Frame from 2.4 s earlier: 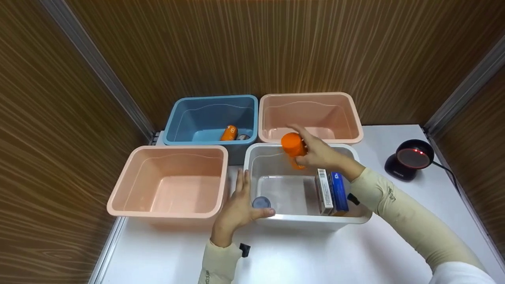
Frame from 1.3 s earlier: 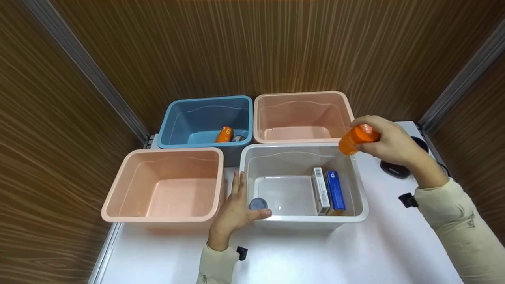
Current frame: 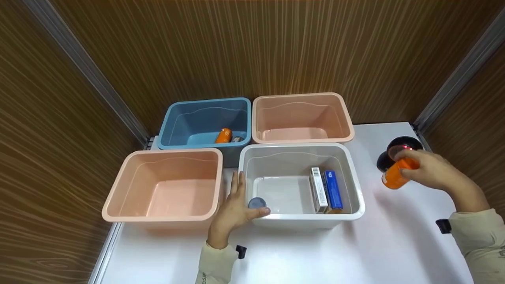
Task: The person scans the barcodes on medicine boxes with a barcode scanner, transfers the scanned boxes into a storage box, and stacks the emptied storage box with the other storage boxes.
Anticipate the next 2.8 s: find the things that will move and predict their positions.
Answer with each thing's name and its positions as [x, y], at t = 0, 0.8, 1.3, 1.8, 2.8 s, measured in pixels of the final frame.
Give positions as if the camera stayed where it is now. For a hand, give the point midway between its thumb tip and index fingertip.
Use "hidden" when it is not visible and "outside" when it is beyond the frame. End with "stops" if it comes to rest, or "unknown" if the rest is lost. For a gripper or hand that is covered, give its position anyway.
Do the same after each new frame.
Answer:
orange plastic bottle: [398, 174] [395, 182] [407, 169] [413, 170] hidden
right hand: [401, 165] [397, 175] [408, 161] [417, 159] unknown

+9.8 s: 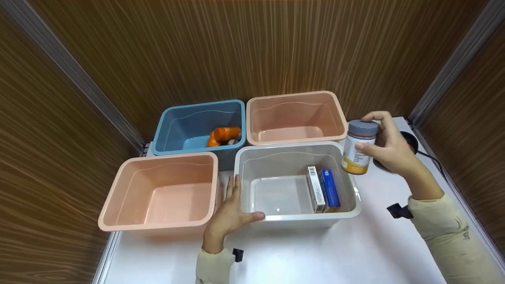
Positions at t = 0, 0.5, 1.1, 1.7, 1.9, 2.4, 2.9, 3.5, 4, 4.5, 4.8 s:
white and yellow bottle with grey cap: [359, 147] [392, 151] [400, 162] [400, 170] [403, 164] [399, 161] [392, 159] [391, 164] [394, 166] [396, 164] [404, 171]
right hand: [363, 132] [399, 139] [407, 152] [408, 158] [410, 151] [404, 146] [396, 148] [396, 157] [395, 153] [403, 155] [409, 161]

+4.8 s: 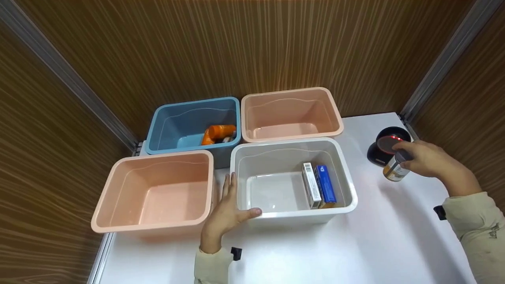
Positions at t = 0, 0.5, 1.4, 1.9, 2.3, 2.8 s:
white and yellow bottle with grey cap: [398, 166] [390, 161] [383, 165] [384, 177] [384, 153] hidden
right hand: [402, 156] [395, 151] [389, 158] [390, 168] [389, 147] unknown

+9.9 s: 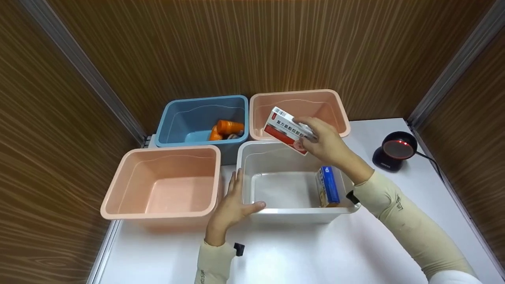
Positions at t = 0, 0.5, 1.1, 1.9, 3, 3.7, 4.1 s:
red and white medicine box: [290, 131] [308, 134] [361, 136] [413, 161] [402, 159] [354, 103] hidden
right hand: [301, 129] [322, 130] [385, 128] [433, 151] [420, 154] [371, 98] unknown

